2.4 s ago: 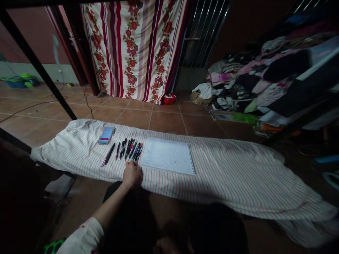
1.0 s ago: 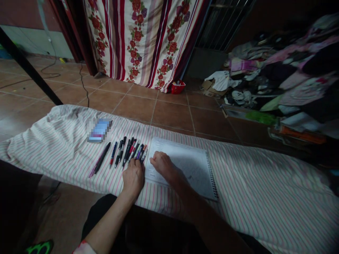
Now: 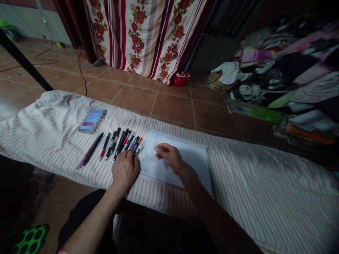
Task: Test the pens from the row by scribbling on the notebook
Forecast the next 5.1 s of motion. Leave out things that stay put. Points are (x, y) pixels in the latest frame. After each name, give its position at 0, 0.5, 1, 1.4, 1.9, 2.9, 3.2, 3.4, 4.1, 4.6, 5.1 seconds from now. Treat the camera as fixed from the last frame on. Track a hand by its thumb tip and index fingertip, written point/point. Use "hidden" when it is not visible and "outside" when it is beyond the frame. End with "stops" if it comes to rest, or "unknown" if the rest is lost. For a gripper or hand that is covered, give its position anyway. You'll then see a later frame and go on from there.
black and clear pen: (138, 152) (139, 151) (138, 150) (138, 150) (139, 149) (170, 164) (183, 166) (182, 168) (172, 161) (177, 154) (171, 153)
left hand: (135, 158)/(133, 157) (134, 158)/(133, 157) (132, 157)/(133, 155) (132, 157)/(133, 156) (133, 157)/(133, 156) (164, 169)/(165, 166) (180, 171)/(183, 168) (182, 172)/(184, 170) (180, 162)/(177, 159) (177, 154)/(178, 151) (177, 155)/(177, 152)
right hand: (154, 148)/(156, 150) (145, 139)/(145, 139) (145, 139)/(146, 140) (144, 139)/(145, 140) (144, 139)/(144, 139) (180, 162)/(180, 163) (199, 167)/(197, 168) (199, 166)/(197, 169) (192, 164)/(190, 166) (203, 161)/(199, 162) (194, 159)/(193, 160)

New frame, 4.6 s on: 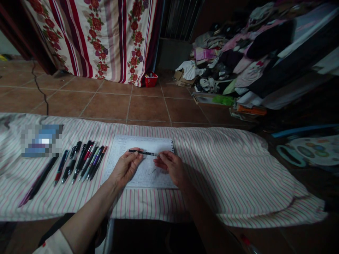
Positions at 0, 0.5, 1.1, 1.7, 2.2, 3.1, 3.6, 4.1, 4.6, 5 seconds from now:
black and clear pen: (143, 152) (137, 153) (142, 157) (138, 150) (134, 157) (133, 154) (135, 155) (132, 156) stops
left hand: (138, 153)/(137, 150) (139, 154)/(138, 152) (145, 158)/(144, 156) (141, 152)/(140, 150) (139, 157)/(137, 155) (140, 155)/(139, 153) (144, 155)/(142, 152) (143, 156)/(142, 153) stops
right hand: (159, 153)/(160, 155) (152, 153)/(154, 155) (157, 159)/(158, 162) (155, 150)/(155, 154) (152, 154)/(153, 159) (150, 154)/(150, 158) (153, 152)/(154, 154) (152, 154)/(150, 154) stops

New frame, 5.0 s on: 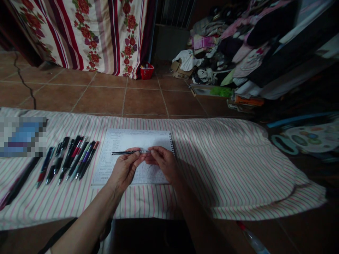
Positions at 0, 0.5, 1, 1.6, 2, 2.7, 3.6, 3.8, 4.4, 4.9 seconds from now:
right hand: (150, 150)/(148, 150) (153, 148)/(151, 150) (155, 149)/(155, 149) (163, 151)/(159, 150) (164, 151)/(160, 148) (150, 154)/(149, 151) (151, 154)/(150, 150) (151, 153)/(150, 152) (151, 152)/(151, 153) (153, 150)/(151, 151)

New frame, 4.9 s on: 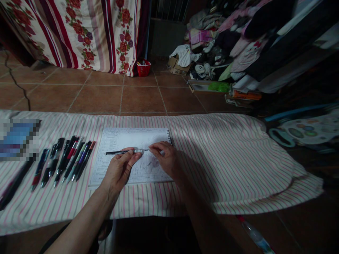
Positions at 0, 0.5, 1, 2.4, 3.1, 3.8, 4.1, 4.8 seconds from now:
right hand: (151, 148)/(149, 149) (153, 147)/(151, 147) (154, 147)/(152, 147) (154, 150)/(152, 148) (160, 150)/(157, 150) (152, 154)/(151, 151) (148, 154)/(146, 150) (149, 151)/(147, 152)

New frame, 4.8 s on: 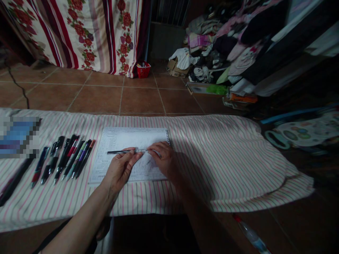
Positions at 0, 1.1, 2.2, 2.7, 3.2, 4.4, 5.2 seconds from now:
black and clear pen: (122, 152) (111, 153) (117, 153) (118, 152) (120, 154) (124, 163) (123, 161)
thin pen ink refill: (147, 150) (147, 145) (147, 147) (142, 148) (138, 154) (141, 149) (144, 148)
left hand: (133, 152)/(134, 149) (121, 154)/(121, 151) (127, 154)/(128, 151) (126, 154)/(127, 151) (131, 155)/(132, 154) (129, 168)/(130, 161) (126, 162)/(126, 161)
right hand: (148, 150)/(146, 150) (157, 144)/(155, 143) (157, 144)/(154, 143) (148, 146)/(144, 143) (138, 156)/(134, 153) (142, 147)/(137, 143) (151, 145)/(148, 146)

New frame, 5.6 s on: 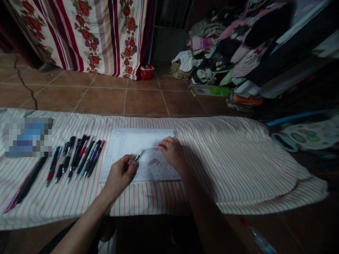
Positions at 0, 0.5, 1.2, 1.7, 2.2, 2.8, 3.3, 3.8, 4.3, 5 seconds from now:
black and clear pen: (133, 161) (136, 160) (149, 161) (146, 160) (142, 160) (142, 158) (141, 157) (141, 158) (142, 158) (146, 159)
thin pen ink refill: (151, 149) (153, 149) (161, 147) (157, 148) (156, 146) (164, 137) (165, 142) (164, 143) (163, 145) (156, 149)
left hand: (137, 162)/(137, 161) (140, 161)/(139, 162) (152, 160)/(151, 162) (151, 160)/(148, 161) (146, 159)/(144, 160) (146, 158)/(143, 158) (145, 158)/(144, 157) (145, 159)/(144, 157) (145, 160)/(144, 157) (149, 159)/(149, 158)
right hand: (160, 147)/(158, 147) (160, 146)/(159, 148) (166, 144)/(162, 144) (160, 148)/(157, 147) (163, 146)/(161, 146) (172, 138)/(171, 135) (182, 135)/(177, 137) (176, 134)/(172, 138) (173, 137)/(171, 140) (156, 147)/(154, 144)

